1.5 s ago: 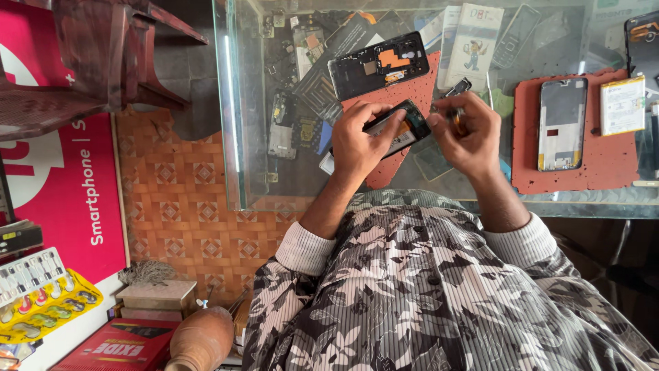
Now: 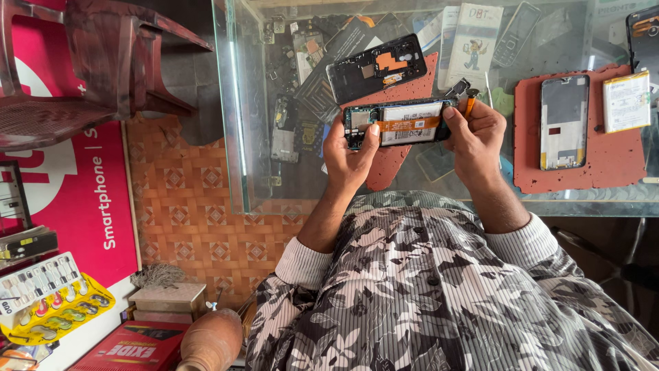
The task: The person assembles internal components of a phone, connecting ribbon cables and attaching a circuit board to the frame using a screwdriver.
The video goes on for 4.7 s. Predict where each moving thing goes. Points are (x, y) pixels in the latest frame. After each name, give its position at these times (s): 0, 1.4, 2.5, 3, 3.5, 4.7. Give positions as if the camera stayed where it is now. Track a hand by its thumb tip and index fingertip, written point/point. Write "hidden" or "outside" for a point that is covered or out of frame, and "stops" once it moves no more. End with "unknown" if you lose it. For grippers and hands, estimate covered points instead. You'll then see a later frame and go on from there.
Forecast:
opened phone with exposed battery and circuit board: (397, 124) (400, 130) (381, 137) (382, 135) (381, 131) (449, 150)
yellow screwdriver: (468, 107) (472, 108) (476, 109) (475, 112) (490, 98) (488, 98)
left hand: (374, 127)/(369, 115) (376, 136)/(371, 124) (359, 129)/(354, 111) (362, 126)/(355, 117) (360, 120)/(353, 108) (436, 163)/(437, 130)
right hand: (449, 108)/(449, 115) (447, 114)/(452, 110) (464, 110)/(468, 100) (463, 114)/(466, 106) (485, 114)/(501, 91) (484, 148)/(492, 135)

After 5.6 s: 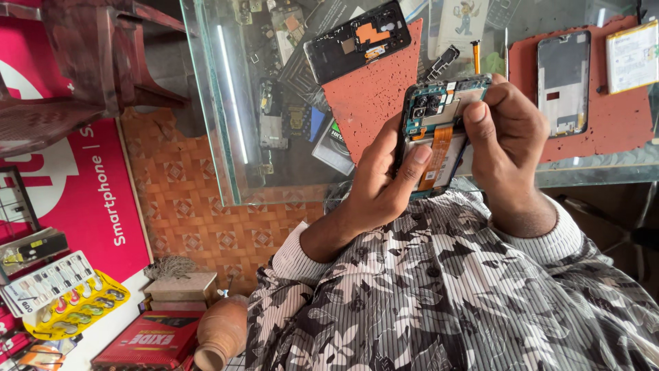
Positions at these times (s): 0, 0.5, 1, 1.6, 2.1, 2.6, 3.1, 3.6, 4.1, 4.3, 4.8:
opened phone with exposed battery and circuit board: (441, 134) (390, 130) (405, 124) (413, 127) (409, 127) (436, 121) (433, 121) (397, 114) (385, 108) (384, 111) (383, 106)
left hand: (425, 151)/(427, 116) (379, 128)/(380, 112) (355, 105)/(357, 93) (404, 117)/(402, 101) (419, 124)/(409, 118) (442, 110)/(431, 105) (439, 99)/(432, 95) (403, 82)/(400, 76) (382, 84)/(381, 76) (381, 85)/(380, 79) (383, 80)/(384, 75)
right hand: (472, 108)/(479, 124) (403, 133)/(401, 115) (418, 125)/(412, 106) (429, 140)/(435, 118) (444, 128)/(449, 97) (467, 112)/(471, 95) (459, 99)/(470, 84) (418, 72)/(422, 58) (399, 72)/(398, 69) (402, 75)/(401, 75) (402, 69)/(405, 73)

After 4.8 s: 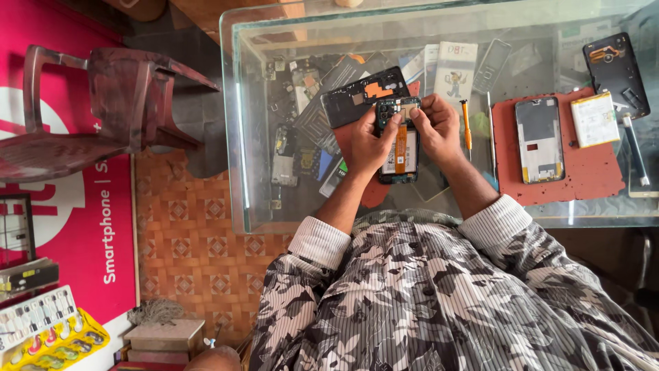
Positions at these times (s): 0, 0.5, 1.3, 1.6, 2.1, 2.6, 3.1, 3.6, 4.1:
opened phone with exposed battery and circuit board: (397, 140) (398, 141) (394, 138) (396, 138) (396, 137) (385, 131) (313, 127) (275, 132) (287, 105)
left hand: (399, 118)/(400, 114) (398, 118)/(399, 113) (389, 114)/(389, 106) (391, 115)/(391, 106) (390, 113)/(390, 104) (380, 104)/(380, 95) (309, 102)/(303, 92) (265, 104)/(263, 93) (282, 88)/(278, 76)
right hand: (415, 110)/(418, 113) (412, 110)/(415, 111) (406, 108)/(407, 109) (406, 110)/(408, 112) (407, 107)/(408, 109) (521, 159)/(527, 148) (450, 167)/(447, 161) (401, 173)/(396, 167) (422, 164)/(419, 157)

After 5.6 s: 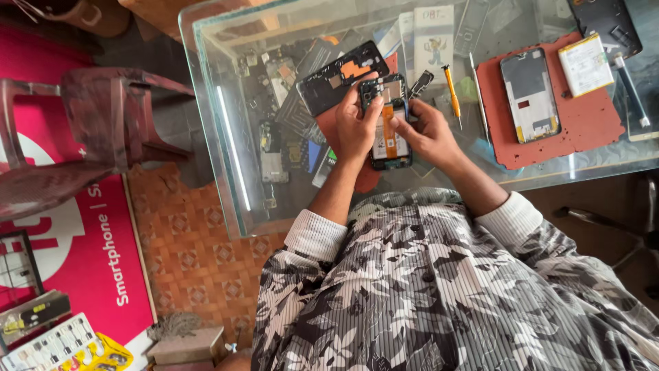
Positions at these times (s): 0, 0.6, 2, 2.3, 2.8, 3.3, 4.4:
opened phone with exposed battery and circuit board: (387, 122) (386, 120) (370, 115) (371, 115) (372, 115) (373, 111) (375, 111)
left hand: (379, 98)/(374, 78) (390, 99)/(380, 89) (362, 89)/(355, 82) (362, 90)/(354, 82) (368, 92)/(358, 85) (392, 102)/(348, 77) (393, 101)/(347, 79)
right hand: (393, 123)/(391, 112) (414, 115)/(412, 111) (415, 144)/(396, 106) (412, 138)/(397, 109) (412, 128)/(400, 113) (410, 129)/(402, 108) (412, 128)/(401, 106)

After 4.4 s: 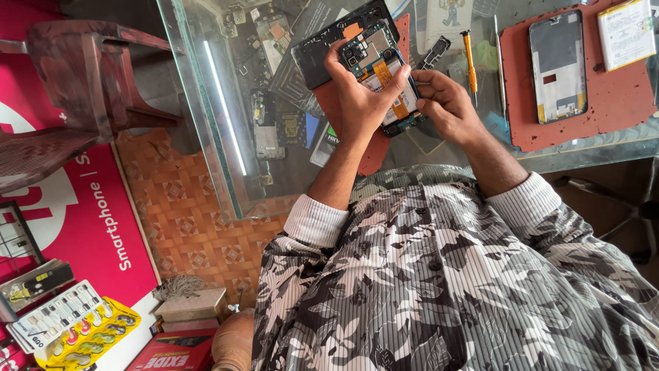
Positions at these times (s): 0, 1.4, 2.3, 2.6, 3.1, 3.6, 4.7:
opened phone with exposed battery and circuit board: (382, 80) (399, 99) (402, 99) (402, 99) (400, 100) (394, 96) (392, 96)
left hand: (404, 70)/(352, 41) (405, 80)/(387, 48) (410, 76)/(391, 44) (409, 77)/(391, 46) (408, 80)/(390, 47) (399, 71)/(377, 43) (397, 70)/(375, 43)
right hand: (421, 101)/(410, 75) (426, 87)/(418, 103) (439, 78)/(428, 95) (431, 77)/(423, 98) (430, 75)/(424, 100) (424, 90)/(414, 94) (421, 95)/(411, 88)

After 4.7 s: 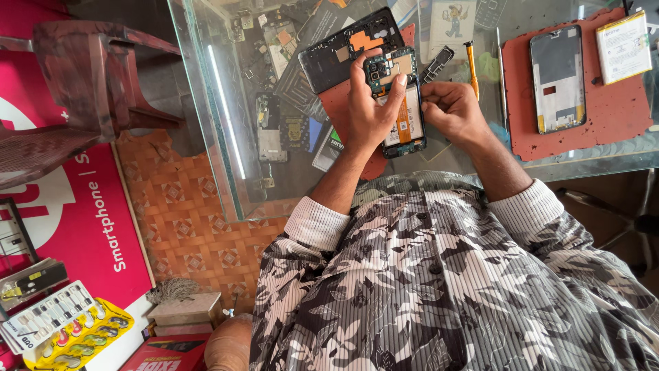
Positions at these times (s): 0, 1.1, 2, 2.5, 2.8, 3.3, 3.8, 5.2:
opened phone with exposed battery and circuit board: (395, 103) (387, 95) (386, 95) (389, 99) (391, 100) (400, 94) (401, 93) (409, 100)
left hand: (401, 78)/(381, 52) (385, 69)/(363, 48) (385, 70)/(364, 49) (393, 74)/(372, 49) (394, 76)/(374, 50) (382, 81)/(388, 66) (383, 79)/(389, 65) (378, 82)/(390, 50)
right hand: (424, 103)/(414, 96) (431, 124)/(408, 88) (430, 121)/(408, 92) (425, 123)/(413, 107) (421, 100)/(418, 108) (420, 103)/(416, 89) (419, 103)/(416, 91) (427, 88)/(408, 90)

